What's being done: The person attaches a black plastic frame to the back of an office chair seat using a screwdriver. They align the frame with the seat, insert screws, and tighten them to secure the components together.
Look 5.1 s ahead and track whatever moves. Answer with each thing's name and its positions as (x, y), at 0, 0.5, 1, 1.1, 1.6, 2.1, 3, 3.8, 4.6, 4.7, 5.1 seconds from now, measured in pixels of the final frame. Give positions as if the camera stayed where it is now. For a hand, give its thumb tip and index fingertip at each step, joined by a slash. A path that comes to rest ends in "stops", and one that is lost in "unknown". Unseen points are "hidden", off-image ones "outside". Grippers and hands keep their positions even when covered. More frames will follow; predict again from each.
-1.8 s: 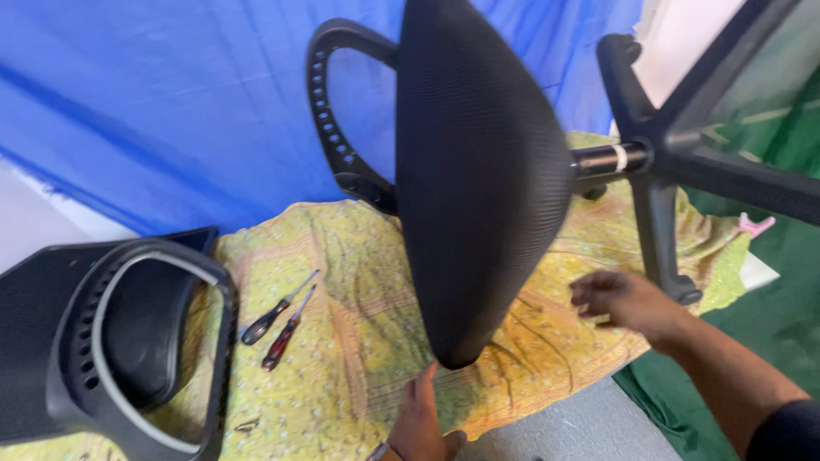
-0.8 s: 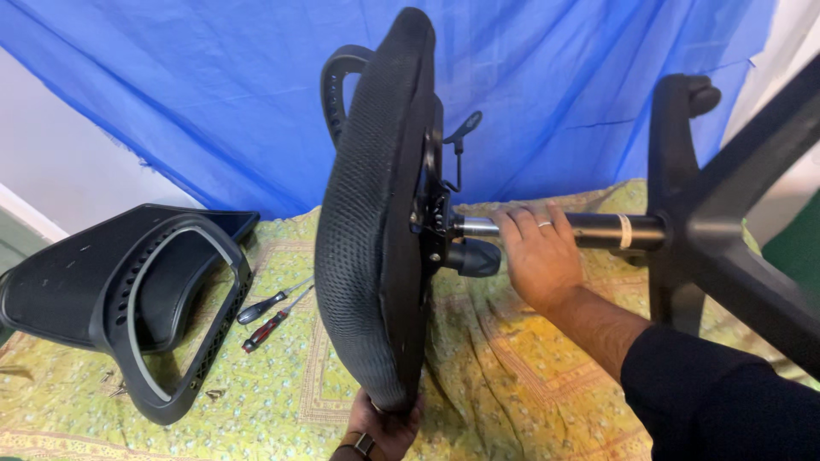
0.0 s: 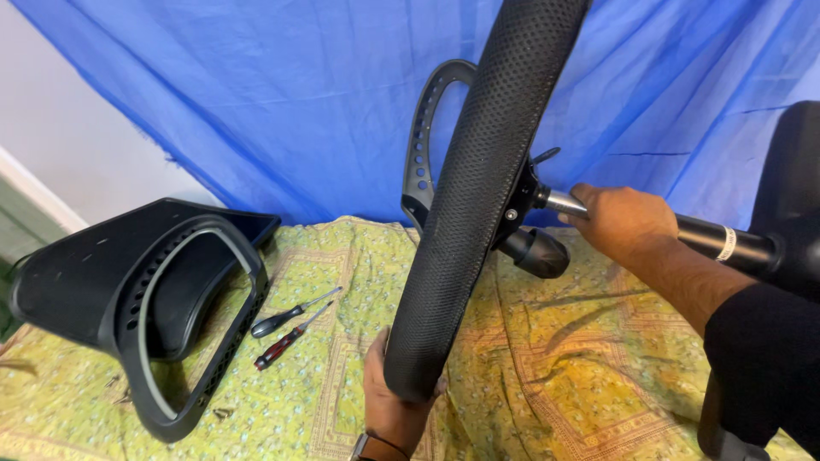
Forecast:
black office chair seat with wheeled base: (519, 195) (550, 169) (562, 207) (558, 220) (550, 257) (549, 272) (541, 273) (544, 262) (572, 157) (557, 159) (514, 199)
left hand: (442, 382)/(390, 339) (453, 280)/(346, 200) (535, 191)/(427, 68) (501, 216)/(405, 106) (456, 290)/(365, 207) (485, 390)/(374, 297) (456, 460)/(374, 384) (456, 420)/(403, 375) (546, 228)/(469, 112) (554, 182)/(467, 55) (511, 192)/(395, 138)
right hand: (565, 217)/(575, 204) (613, 194)/(615, 181) (631, 252)/(618, 237) (627, 264)/(615, 244) (608, 291)/(594, 261) (601, 293)/(590, 275) (580, 283)/(586, 263) (602, 277)/(613, 264) (614, 208)/(620, 195) (607, 210)/(611, 203) (582, 235)/(596, 235)

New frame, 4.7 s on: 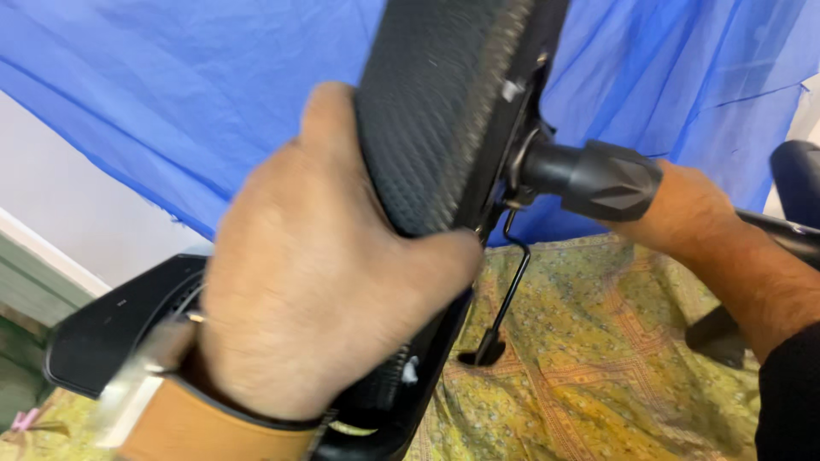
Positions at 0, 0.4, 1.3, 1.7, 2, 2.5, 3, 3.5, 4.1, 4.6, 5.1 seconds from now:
black office chair seat with wheeled base: (512, 186) (477, 231) (463, 260) (466, 266) (461, 266) (433, 288) (435, 287) (428, 291) (431, 292) (428, 291) (433, 286)
left hand: (450, 234)/(353, 139) (421, 245)/(317, 212) (387, 218)/(303, 196) (406, 191)/(305, 186) (372, 156)/(329, 183) (316, 456)/(242, 453) (437, 454)/(335, 411) (426, 438)/(330, 401) outside/(315, 428) (146, 411)/(127, 430) (175, 337)/(233, 350)
right hand: (577, 224)/(583, 216) (558, 251)/(576, 249) (532, 291)/(541, 274) (531, 294)/(536, 276) (522, 294)/(525, 272) (502, 314)/(481, 275) (488, 310)/(480, 278) (486, 311)/(481, 280) (486, 316)/(480, 284) (519, 312)/(526, 306) (512, 315)/(521, 305)

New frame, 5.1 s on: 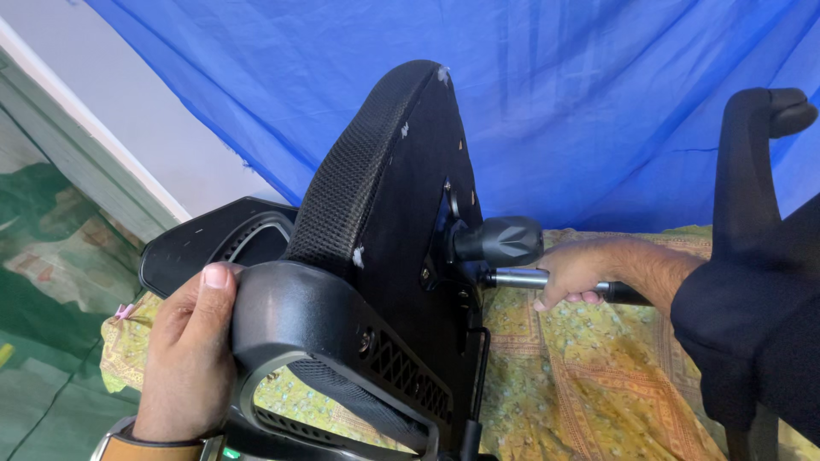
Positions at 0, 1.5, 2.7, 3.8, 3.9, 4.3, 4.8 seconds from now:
black office chair seat with wheeled base: (455, 266) (515, 163) (496, 239) (497, 243) (491, 244) (479, 232) (506, 239)
left hand: (215, 271)/(262, 289) (359, 372)/(361, 374) (403, 372)/(402, 370) (375, 368)/(374, 357) (366, 362)/(368, 350) (349, 375)/(354, 357) (350, 387)/(369, 369)
right hand: (541, 310)/(555, 301) (599, 194)/(589, 172) (547, 252)/(553, 230) (566, 256)/(547, 221) (550, 267)/(544, 218) (573, 303)/(578, 274) outside

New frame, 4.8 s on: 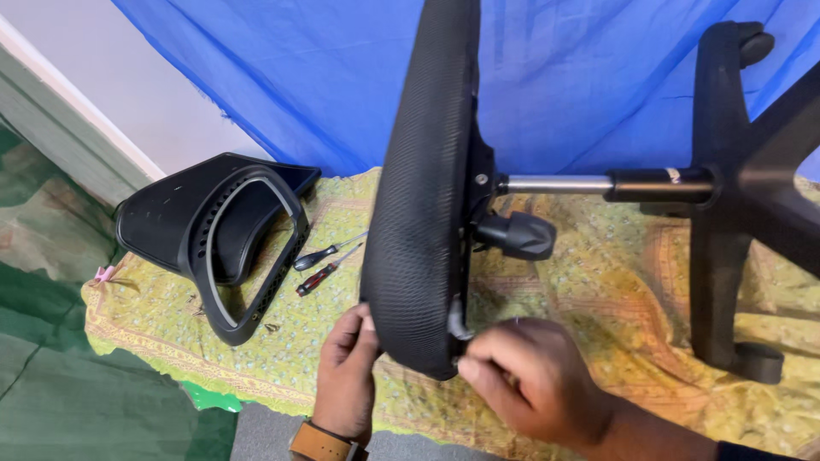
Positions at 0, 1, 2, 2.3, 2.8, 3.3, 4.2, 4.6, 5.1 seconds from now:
black office chair seat with wheeled base: (479, 183) (575, 174) stops
black plastic loop armrest frame: (249, 252) (249, 252) (249, 252) (249, 252) (249, 252) (249, 252) (277, 263) (315, 263) (299, 253)
black-handled screwdriver: (325, 252) (325, 252) (334, 245) (318, 248) (290, 227) (316, 263) (313, 305) (328, 308) (370, 332)
small dark screws: (272, 328) (272, 328) hidden hidden hidden hidden (297, 283) (319, 304) (359, 327)
left hand: (372, 319)/(384, 302) (273, 329)/(284, 320) (288, 327)/(290, 311) (287, 320)/(294, 315) (300, 338)/(304, 340) (311, 321)/(312, 317) (251, 288)/(228, 290) (285, 278)/(269, 294) (251, 251)/(252, 256)
right hand: (462, 364)/(476, 366) (304, 276)/(315, 282) (324, 258)/(317, 243) (314, 254)/(300, 244) (279, 236)/(271, 211) (300, 271)/(304, 243) (282, 285)/(291, 285) (302, 307)/(308, 289) (339, 329)/(347, 317)

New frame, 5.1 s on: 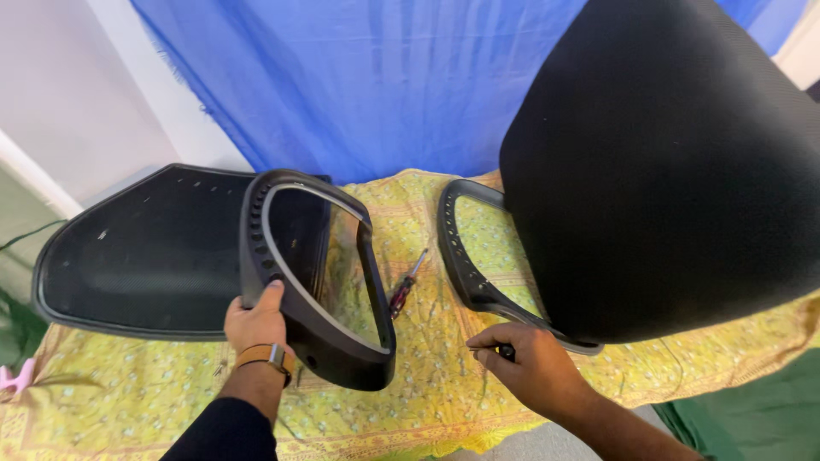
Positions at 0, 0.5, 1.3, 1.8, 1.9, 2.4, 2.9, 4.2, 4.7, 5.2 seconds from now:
black plastic loop armrest frame: (318, 273) (367, 256) outside outside outside outside outside outside outside outside
black-handled screwdriver: (509, 353) (615, 432) outside outside outside outside outside outside outside (785, 249)
left hand: (274, 279)/(264, 285) (293, 306)/(301, 301) outside/(531, 454) outside outside outside outside outside/(661, 6) (785, 53)/(622, 14) (760, 69)/(648, 60)
right hand: (480, 357)/(472, 341) (549, 373)/(551, 393) outside outside outside outside outside outside/(802, 147) outside/(787, 148) (806, 97)/(749, 144)

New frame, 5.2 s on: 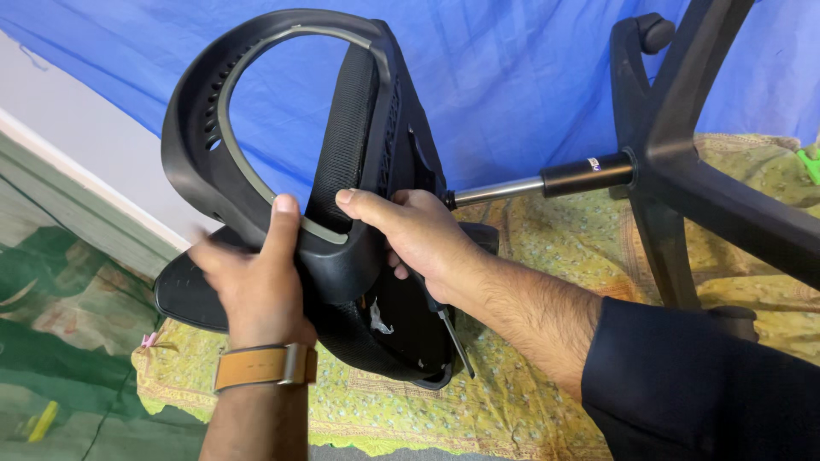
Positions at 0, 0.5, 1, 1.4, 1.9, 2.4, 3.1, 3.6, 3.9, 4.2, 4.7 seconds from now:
black plastic loop armrest frame: (284, 147) (309, 152) (300, 150) (300, 86) (300, 95) (300, 85) (521, 71) (496, 51) (477, 144) (452, 133) (410, 159)
black-handled screwdriver: (442, 311) (461, 327) (467, 318) (447, 241) (442, 248) (458, 248) (634, 187) (670, 1) (594, 141) (561, 202) (525, 268)
left hand: (284, 196)/(234, 206) (299, 200)/(300, 202) (293, 216)/(290, 202) (277, 121)/(290, 138) (274, 119)/(281, 133) (253, 109)/(271, 100) (398, 18)/(433, 30) (349, 129)/(400, 138) (368, 279)/(289, 252) (361, 288)/(271, 228) (322, 296)/(224, 185)
right hand: (345, 196)/(364, 227) (392, 232)/(393, 253) (396, 226)/(394, 245) (372, 117)/(381, 163) (367, 125)/(377, 172) (400, 120)/(392, 166) (568, 175)/(614, 140) outside outside outside/(620, 6) (537, 78)/(536, 95)

